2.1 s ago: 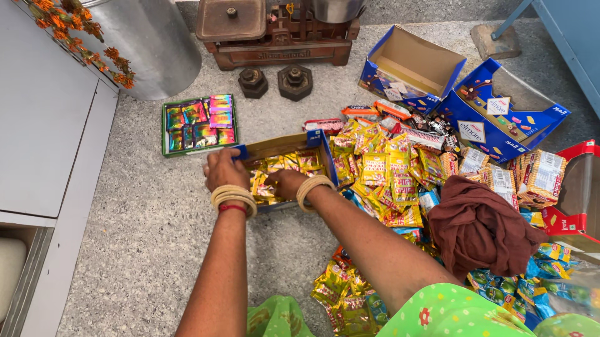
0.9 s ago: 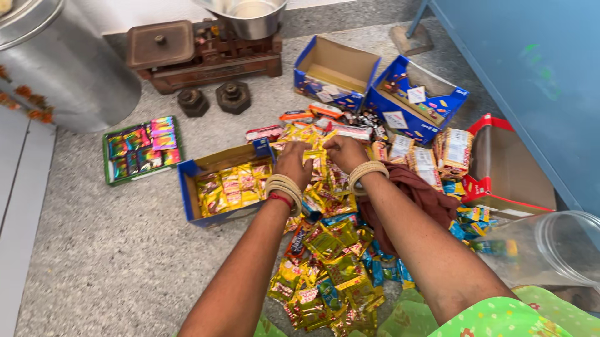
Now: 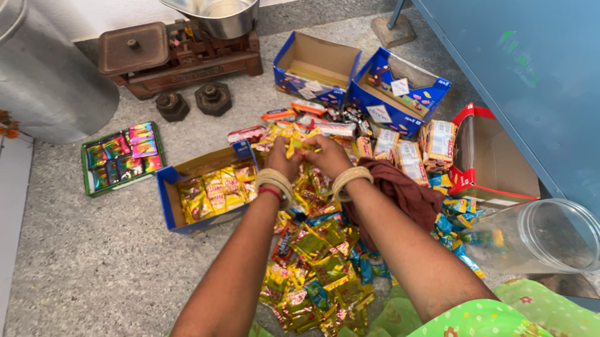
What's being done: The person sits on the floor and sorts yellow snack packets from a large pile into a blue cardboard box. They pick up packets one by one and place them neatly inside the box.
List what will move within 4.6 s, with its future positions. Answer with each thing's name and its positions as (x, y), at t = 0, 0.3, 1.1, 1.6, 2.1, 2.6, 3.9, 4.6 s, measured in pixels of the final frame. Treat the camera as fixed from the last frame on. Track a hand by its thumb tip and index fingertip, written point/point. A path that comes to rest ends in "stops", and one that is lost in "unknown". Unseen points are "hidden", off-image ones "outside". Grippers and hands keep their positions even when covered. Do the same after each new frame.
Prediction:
yellow snack packet: (296, 141) (270, 142) (223, 165) (215, 181) (222, 183) hidden hidden hidden
left hand: (298, 157)/(288, 144) (264, 147)/(253, 142) (211, 161)/(195, 149) (203, 173)/(209, 169) (219, 196)/(220, 188) (221, 179)/(227, 176) (310, 187)/(311, 165) (308, 175)/(299, 160)
right hand: (304, 154)/(308, 144) (282, 148)/(286, 141) (236, 164)/(239, 157) (229, 191)/(224, 188) (233, 205)/(227, 202) (228, 187)/(223, 182) (320, 187)/(318, 155) (323, 165)/(321, 158)

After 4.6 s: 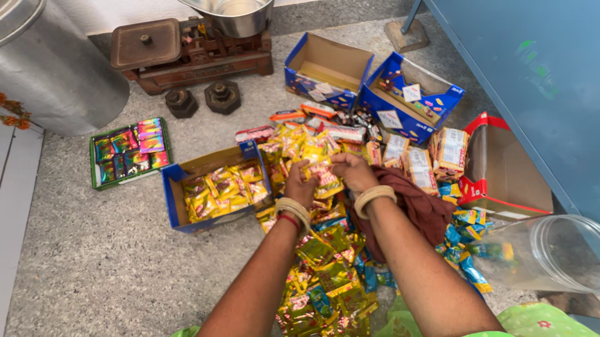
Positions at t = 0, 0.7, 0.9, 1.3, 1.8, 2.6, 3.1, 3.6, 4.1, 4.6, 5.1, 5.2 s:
yellow snack packet: (323, 176) (255, 165) (232, 171) (218, 184) (218, 188) hidden hidden hidden hidden hidden hidden hidden
yellow snack packet: hidden hidden hidden hidden hidden hidden hidden (311, 156) (308, 154) (273, 148) (240, 157) (237, 159)
left hand: (317, 180)/(308, 164) (241, 173)/(230, 155) (220, 163)/(232, 163) (211, 179)/(208, 170) (195, 183)/(187, 167) (211, 191)/(205, 175) (252, 162)/(249, 147) (301, 169)/(298, 153) (304, 163)/(302, 141) (270, 150)/(260, 135) (234, 157)/(232, 149) (231, 160)/(225, 148)
right hand: (332, 169)/(331, 162) (265, 163)/(263, 140) (238, 171)/(233, 153) (233, 176)/(226, 157) (227, 182)/(218, 176) (217, 202)/(212, 194) (256, 169)/(248, 163) (318, 169)/(320, 153) (313, 166)/(316, 150) (281, 154)/(276, 131) (245, 157)/(240, 135) (243, 158)/(238, 138)

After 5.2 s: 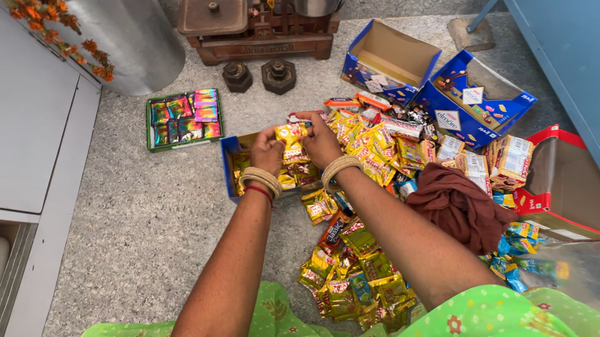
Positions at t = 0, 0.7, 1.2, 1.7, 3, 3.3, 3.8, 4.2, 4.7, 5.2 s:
yellow snack packet: (292, 140) (284, 160) (275, 175) hidden hidden hidden hidden hidden hidden hidden
yellow snack packet: hidden hidden hidden hidden (372, 174) (369, 172) (361, 149) (319, 146) (290, 151) (287, 165)
left hand: (284, 141)/(280, 128) (274, 162)/(275, 147) (262, 179)/(264, 173) (275, 177)/(274, 173) (368, 190)/(370, 167) (361, 175)/(361, 172) (368, 169)/(353, 143) (315, 150)/(319, 144) (270, 156)/(269, 147) (283, 180)/(280, 167)
right hand: (300, 140)/(298, 119) (293, 159)/(291, 147) (289, 178)/(281, 172) (283, 179)/(275, 177) (379, 179)/(373, 167) (374, 171)/(372, 167) (366, 140)/(368, 138) (331, 140)/(329, 127) (301, 148)/(297, 138) (300, 157)/(292, 151)

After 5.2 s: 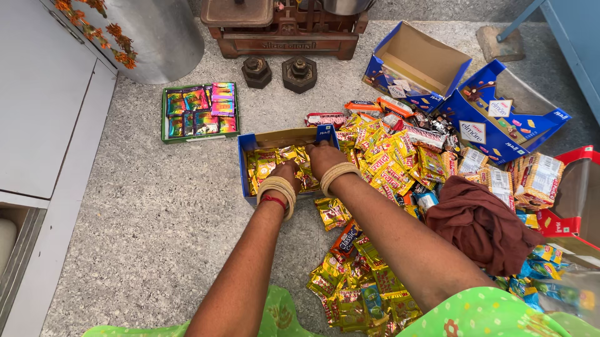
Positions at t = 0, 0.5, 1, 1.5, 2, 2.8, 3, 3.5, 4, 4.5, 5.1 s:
yellow snack packet: hidden hidden hidden hidden (420, 166) (356, 163) (340, 163) (296, 152) (303, 158) (299, 161) hidden
left hand: (298, 182)/(296, 169) (297, 176)/(297, 169) (334, 153)/(334, 150) (414, 174)/(414, 160) (412, 176)/(411, 164) (344, 159)/(343, 144) (329, 156)/(329, 143) (286, 157)/(277, 134) (292, 162)/(294, 146) (294, 165)/(299, 149) (293, 166)/(295, 153)
right hand: (317, 160)/(310, 153) (308, 178)/(307, 170) (342, 157)/(338, 150) (423, 168)/(429, 152) (429, 178)/(429, 169) (376, 168)/(366, 146) (359, 164)/(348, 148) (326, 151)/(317, 140) (318, 155)/(312, 145) (309, 183)/(303, 175) (309, 178)/(298, 167)

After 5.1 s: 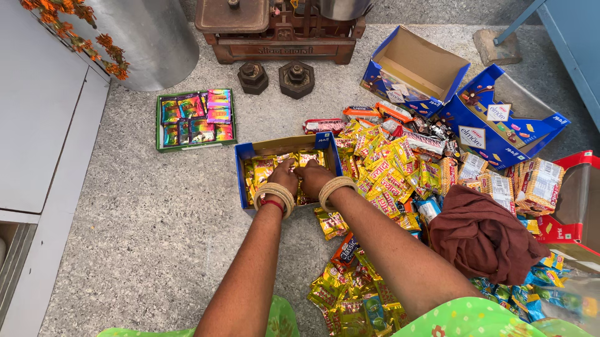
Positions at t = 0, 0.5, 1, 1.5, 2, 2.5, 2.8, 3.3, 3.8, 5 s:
yellow snack packet: hidden hidden hidden (408, 182) (401, 187) (371, 153) (355, 152) (345, 151) (309, 158) (285, 159)
left hand: (291, 173)/(292, 159) (310, 156)/(315, 142) (393, 188)/(397, 176) (390, 191)/(393, 178) (386, 191)/(386, 182) (367, 153)/(367, 144) (334, 147)/(337, 138) (311, 148)/(311, 148) (300, 156)/(304, 148) (273, 163)/(271, 152)
right hand: (306, 185)/(296, 174) (318, 161)/(313, 152) (410, 181)/(419, 164) (410, 191)/(421, 171) (407, 201)/(416, 180) (389, 177)/(381, 148) (379, 165)/(377, 126) (356, 153)/(360, 139) (327, 167)/(329, 150) (301, 174)/(298, 162)

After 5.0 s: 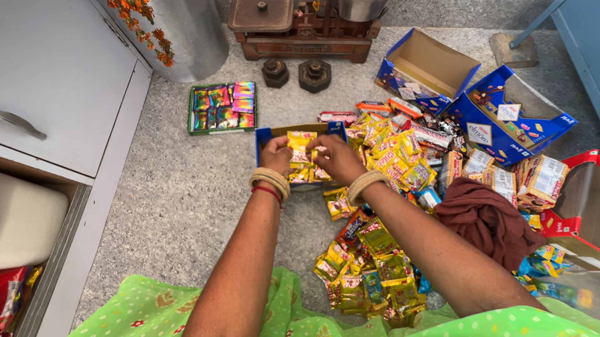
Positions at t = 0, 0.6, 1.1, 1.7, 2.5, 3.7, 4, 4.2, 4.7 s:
yellow snack packet: (301, 147) (286, 159) hidden hidden hidden hidden hidden hidden hidden
yellow snack packet: hidden hidden hidden hidden (392, 186) (325, 147) (311, 159) (309, 168) hidden
left hand: (289, 152)/(288, 142) (276, 162)/(269, 143) (284, 171)/(284, 161) (342, 150)/(344, 142) (391, 201)/(389, 182) (313, 154)/(306, 137) (302, 164)/(295, 149) (302, 169)/(301, 156) (311, 175)/(309, 173)
right hand: (315, 159)/(312, 147) (303, 165)/(297, 158) (296, 181)/(287, 177) (347, 159)/(342, 153) (394, 194)/(396, 182) (339, 150)/(341, 128) (325, 164)/(321, 151) (322, 169)/(314, 157) (311, 181)/(308, 176)

